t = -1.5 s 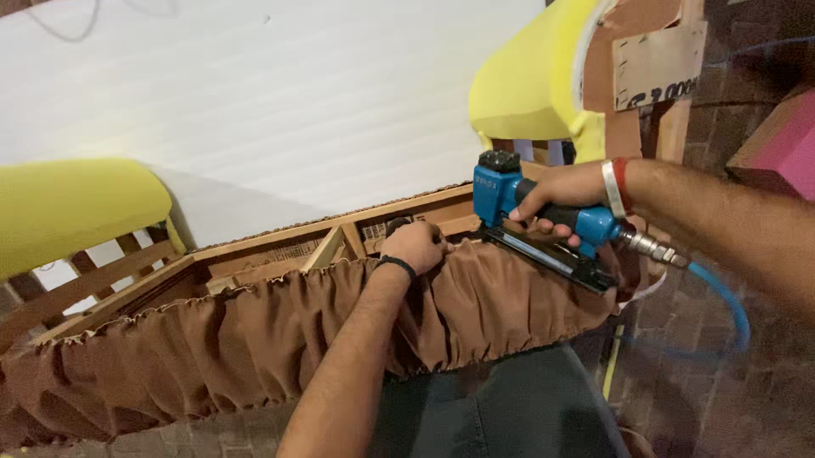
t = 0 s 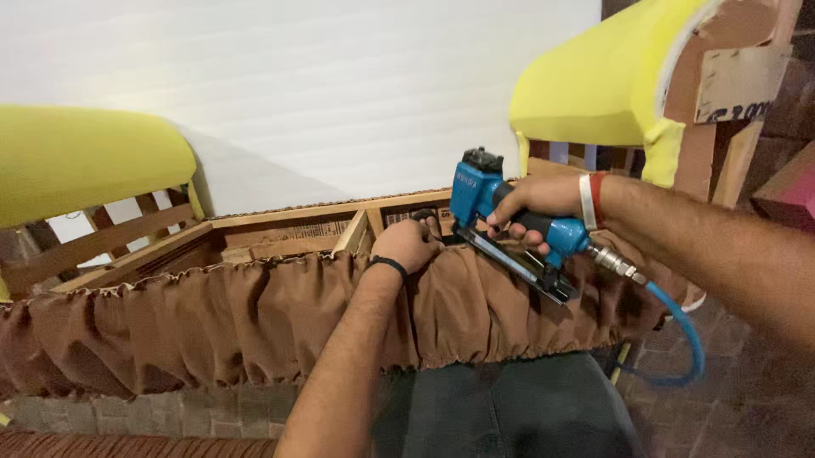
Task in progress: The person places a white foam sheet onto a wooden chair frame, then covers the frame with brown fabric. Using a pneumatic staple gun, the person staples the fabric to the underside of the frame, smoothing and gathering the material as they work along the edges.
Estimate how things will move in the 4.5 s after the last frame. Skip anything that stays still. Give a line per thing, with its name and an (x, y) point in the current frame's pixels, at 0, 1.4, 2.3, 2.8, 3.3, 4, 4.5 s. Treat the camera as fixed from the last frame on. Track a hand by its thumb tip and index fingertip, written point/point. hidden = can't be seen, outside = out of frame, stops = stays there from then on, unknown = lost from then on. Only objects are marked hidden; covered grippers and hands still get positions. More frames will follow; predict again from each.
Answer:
blue pneumatic staple gun: (512, 219) outside outside outside outside hidden hidden
gathered brown fabric: (325, 318) (272, 205) (272, 205) (272, 205) hidden hidden hidden
left hand: (439, 246)/(425, 246) outside outside outside outside unknown
right hand: (490, 223)/(493, 237) outside outside outside outside unknown

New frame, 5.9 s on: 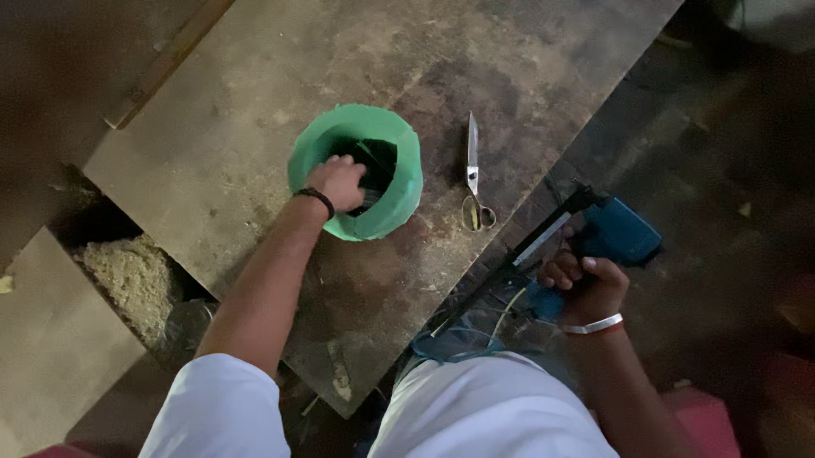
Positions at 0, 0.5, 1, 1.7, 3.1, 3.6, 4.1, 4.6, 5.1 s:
blue pneumatic staple gun: (579, 248) (593, 262) (625, 311) outside outside outside outside outside outside
bunch of metal staple strips: hidden (362, 197) (334, 124) outside outside outside outside outside outside
left hand: (357, 192)/(357, 175) (337, 186)/(353, 180) (325, 120)/(318, 103) outside outside outside outside outside outside
right hand: (588, 263)/(569, 238) (596, 276)/(582, 264) (629, 333)/(615, 317) outside outside outside outside outside outside

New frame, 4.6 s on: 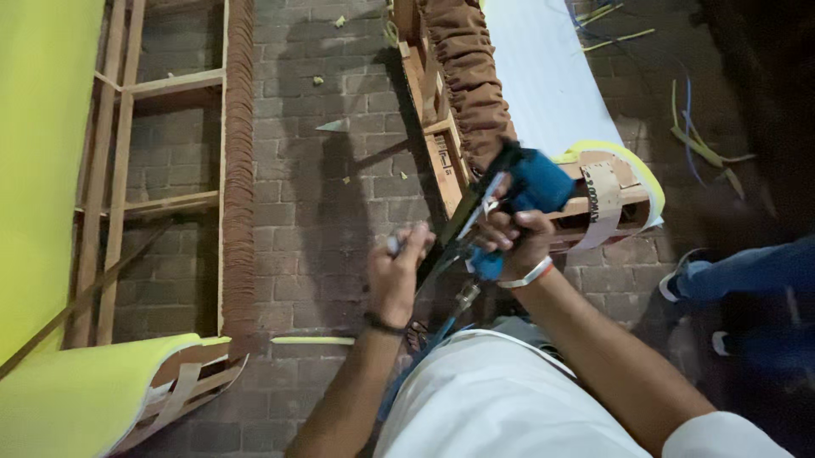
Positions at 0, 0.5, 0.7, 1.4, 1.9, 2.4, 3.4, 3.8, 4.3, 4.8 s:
blue pneumatic staple gun: (507, 206) (528, 196) (565, 171) (644, 195) (629, 280) (616, 335) (585, 275) (544, 160) (471, 98) (509, 119)
bunch of metal staple strips: (393, 244) (477, 198) (519, 158) (517, 189) (565, 171) (592, 200) (572, 169) stops
left hand: (422, 230)/(429, 239) (494, 203)/(505, 222) (529, 174)/(533, 193) (506, 171)/(518, 183) (559, 192)/(552, 178) (575, 203)/(578, 190) (530, 242)/(530, 236) (491, 168)/(496, 185) (429, 115)/(441, 134) (431, 99)/(433, 110)
right hand: (522, 216)/(503, 195) (540, 204)/(516, 195) (577, 173)/(555, 176) (644, 214)/(644, 183) (620, 293)/(627, 288) (597, 343)/(604, 345) (571, 277)/(575, 275) (548, 142)/(545, 154) (465, 82)/(462, 90) (509, 112)/(509, 119)

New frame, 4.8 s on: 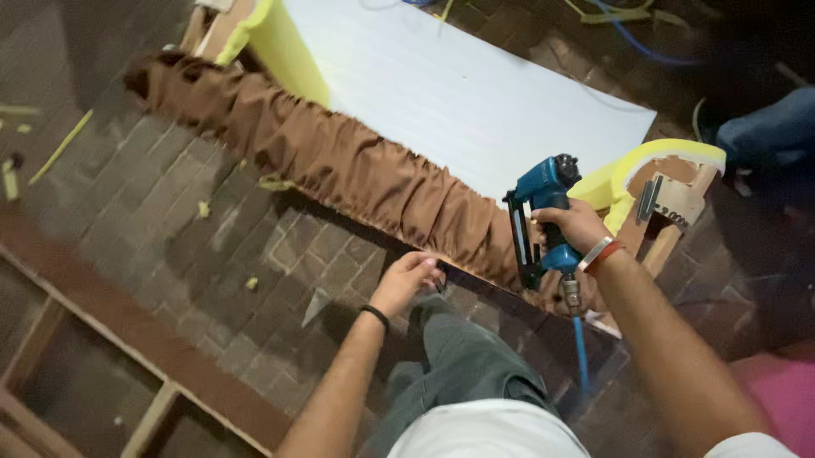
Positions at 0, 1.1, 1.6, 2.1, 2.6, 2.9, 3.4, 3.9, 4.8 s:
blue pneumatic staple gun: (544, 219) (532, 244) (524, 238) (505, 225) (493, 220) (486, 213) (474, 208) (456, 197) (446, 182)
gathered brown fabric: (350, 172) (375, 205) (383, 208) (368, 205) (364, 198) stops
left hand: (433, 260)/(439, 261) (475, 243)/(467, 241) (451, 220)/(438, 221) (445, 223)/(438, 225) (425, 213)/(413, 214) (425, 214)/(418, 213) (407, 192)/(396, 193) (403, 198)/(401, 200) (385, 185)/(382, 188)
right hand: (537, 212)/(542, 217) (522, 236)/(528, 245) (514, 230)/(522, 238) (498, 218)/(501, 225) (485, 215)/(488, 222) (479, 209)/(482, 216) (469, 202)/(474, 210) (453, 190)/(454, 196) (439, 178)/(443, 184)

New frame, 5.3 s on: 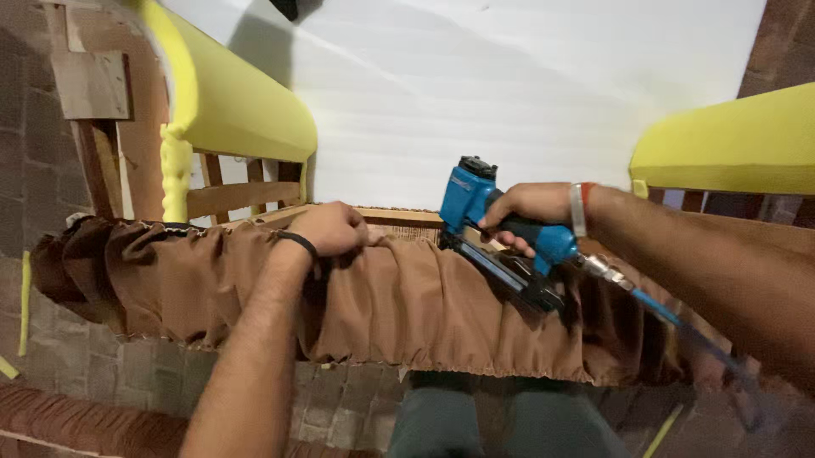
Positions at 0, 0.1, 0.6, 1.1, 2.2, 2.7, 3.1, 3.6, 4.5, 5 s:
blue pneumatic staple gun: (499, 229) (494, 225) (461, 212) (439, 206) (370, 218) (361, 213) (362, 216) (357, 194) (316, 200) (299, 200)
gathered brown fabric: (395, 303) (393, 303) (382, 298) (370, 289) (343, 301) (328, 297) (332, 294) (343, 298) (333, 293) (326, 295)
left hand: (375, 233)/(363, 238) (372, 233)/(362, 234) (368, 224)/(370, 222) (316, 206)/(315, 205) (291, 227)/(283, 215) (249, 235)/(249, 236) (274, 214)/(271, 218) (291, 221)/(296, 220) (253, 204)/(254, 205) (243, 210)/(251, 200)
right hand: (483, 220)/(496, 230) (477, 221)/(485, 234) (444, 210)/(451, 223) (424, 200)/(435, 210) (356, 207)/(367, 217) (347, 207)/(365, 216) (350, 207)/(361, 216) (343, 187)/(347, 202) (304, 195)/(311, 209) (288, 195)/(296, 208)

